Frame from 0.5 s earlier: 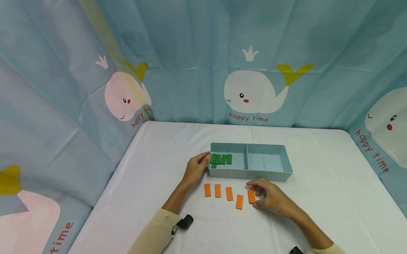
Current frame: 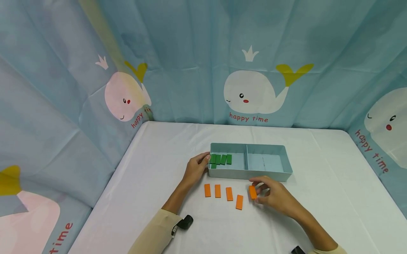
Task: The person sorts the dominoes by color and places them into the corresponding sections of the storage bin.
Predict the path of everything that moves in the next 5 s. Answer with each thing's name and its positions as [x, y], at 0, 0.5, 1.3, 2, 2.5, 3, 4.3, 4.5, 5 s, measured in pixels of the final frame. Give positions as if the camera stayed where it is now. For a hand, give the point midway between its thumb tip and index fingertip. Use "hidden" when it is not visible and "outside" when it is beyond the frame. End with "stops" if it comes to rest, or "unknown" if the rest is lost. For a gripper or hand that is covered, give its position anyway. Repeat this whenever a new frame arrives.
orange domino: [252, 192] [257, 185] [261, 170] [260, 163] [258, 159] [253, 157] [251, 161] stops
right hand: [249, 192] [254, 184] [258, 170] [258, 162] [255, 158] [249, 156] stops

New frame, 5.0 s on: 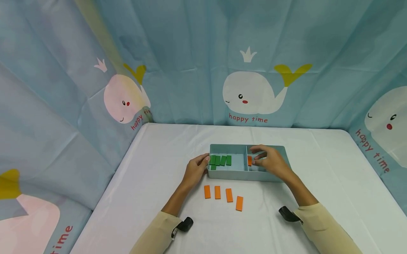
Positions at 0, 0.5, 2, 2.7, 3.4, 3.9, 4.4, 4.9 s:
right hand: [249, 156] [250, 158] [247, 180] [239, 193] [234, 201] [234, 204] [235, 202] [238, 199]

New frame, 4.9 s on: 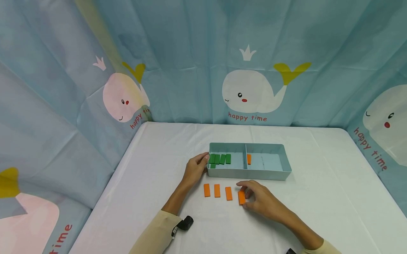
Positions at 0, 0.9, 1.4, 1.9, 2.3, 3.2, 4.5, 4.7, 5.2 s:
orange domino: [242, 198] [255, 185] [260, 177] [263, 169] [264, 163] [260, 158] [254, 159] stops
right hand: [237, 197] [251, 184] [257, 176] [261, 168] [262, 161] [258, 156] [252, 157] stops

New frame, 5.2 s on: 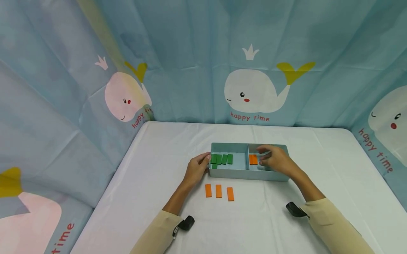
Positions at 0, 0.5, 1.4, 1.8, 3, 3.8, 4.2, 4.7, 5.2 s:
right hand: [255, 157] [256, 156] [255, 158] [250, 164] [233, 183] [228, 190] [227, 192] stops

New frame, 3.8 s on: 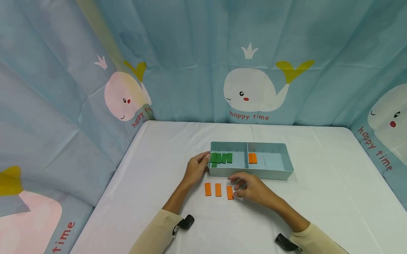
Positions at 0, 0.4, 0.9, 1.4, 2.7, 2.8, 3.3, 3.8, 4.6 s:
orange domino: [230, 193] [230, 193] [230, 193] [230, 192] [236, 185] [237, 184] [246, 175] [255, 167] [262, 158]
right hand: [227, 189] [226, 190] [225, 194] [225, 193] [232, 186] [233, 185] [242, 176] [252, 166] [260, 157]

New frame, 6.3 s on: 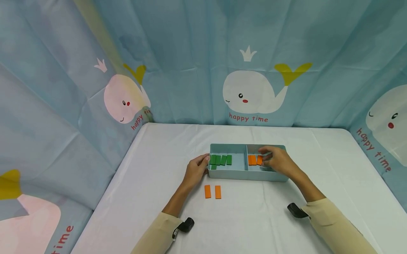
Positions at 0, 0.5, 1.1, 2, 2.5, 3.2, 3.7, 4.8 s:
right hand: [257, 158] [258, 157] [258, 158] [247, 168] [237, 179] [226, 188] [221, 192] [213, 193]

